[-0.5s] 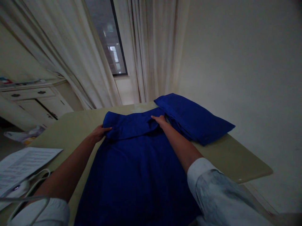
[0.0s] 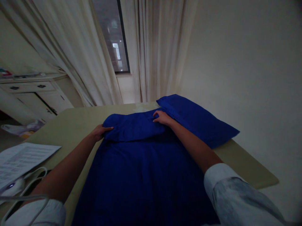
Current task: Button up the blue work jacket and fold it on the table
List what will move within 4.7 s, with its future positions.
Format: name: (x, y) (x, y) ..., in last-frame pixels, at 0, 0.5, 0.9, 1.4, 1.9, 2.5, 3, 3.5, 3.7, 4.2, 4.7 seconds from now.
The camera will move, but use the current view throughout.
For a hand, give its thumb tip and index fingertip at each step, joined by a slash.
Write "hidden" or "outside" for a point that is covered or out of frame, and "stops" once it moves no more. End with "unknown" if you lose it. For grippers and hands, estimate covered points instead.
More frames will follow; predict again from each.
blue work jacket with yellow-green stripes: (142, 166) (142, 161) (139, 147) (140, 151) (152, 164) (137, 137) (130, 147) (125, 164) (125, 164) (177, 153) (184, 119)
right hand: (154, 120)/(154, 115) (160, 121)/(165, 113) (158, 111)/(163, 104) (189, 162)/(192, 148) (225, 139)/(220, 125) (168, 123)/(171, 118) (170, 134)/(174, 128) (167, 129)/(176, 120) (163, 131)/(171, 120) (195, 93)/(195, 76) (178, 105)/(182, 100)

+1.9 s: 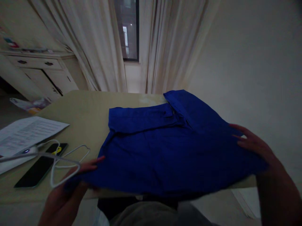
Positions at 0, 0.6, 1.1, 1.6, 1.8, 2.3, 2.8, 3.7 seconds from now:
blue work jacket with yellow-green stripes: (158, 151) (141, 126) (134, 134) (129, 148) (129, 149) (183, 144) (191, 115) (197, 115)
left hand: (84, 182)/(90, 164) (113, 119)/(105, 117) unknown
right hand: (233, 138)/(228, 124) (173, 116)/(177, 112) (175, 127)/(179, 123) (171, 123)/(182, 115) (167, 124)/(177, 115) (209, 89)/(213, 71) (187, 100)/(192, 96) (227, 132)/(214, 125)

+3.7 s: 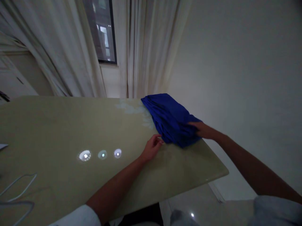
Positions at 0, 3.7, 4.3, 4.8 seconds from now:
blue work jacket with yellow-green stripes: (171, 118) (173, 138) (144, 133) (97, 121)
folded blue work trousers: (182, 138) (174, 113) (148, 117) (82, 108)
right hand: (195, 132)/(185, 126) (188, 126)/(193, 124) (159, 144)/(162, 133) (137, 162)/(134, 146)

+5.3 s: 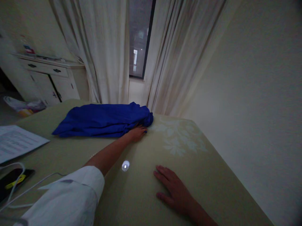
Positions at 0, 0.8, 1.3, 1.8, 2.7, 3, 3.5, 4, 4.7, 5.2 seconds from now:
blue work jacket with yellow-green stripes: (106, 130) (85, 123) (101, 133) (144, 167) (145, 187) (146, 194) (149, 190) (140, 184) (149, 188) hidden
folded blue work trousers: (103, 117) (77, 111) (79, 115) stops
left hand: (145, 133)/(148, 132) (116, 114)/(111, 110) (146, 124)/(142, 118) (119, 140)/(112, 134) unknown
right hand: (159, 197)/(155, 173) (157, 197)/(155, 173) (167, 178)/(163, 160) (177, 163)/(183, 147) unknown

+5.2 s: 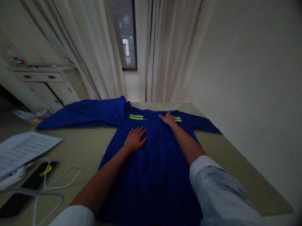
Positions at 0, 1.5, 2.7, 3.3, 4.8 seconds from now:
left hand: (147, 138)/(146, 130) outside/(169, 201) (158, 223)/(167, 207) outside/(169, 213) unknown

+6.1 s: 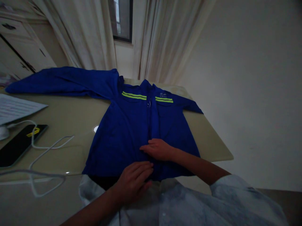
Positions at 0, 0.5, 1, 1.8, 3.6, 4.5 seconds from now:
left hand: (147, 174)/(152, 168) (153, 134)/(157, 126) (149, 133)/(152, 129) (148, 178)/(154, 171) (152, 163)/(154, 158) unknown
right hand: (145, 152)/(141, 149) (147, 154)/(141, 154) (145, 160)/(141, 157) (142, 160)/(140, 156) (140, 116)/(144, 108) (139, 115)/(145, 107)

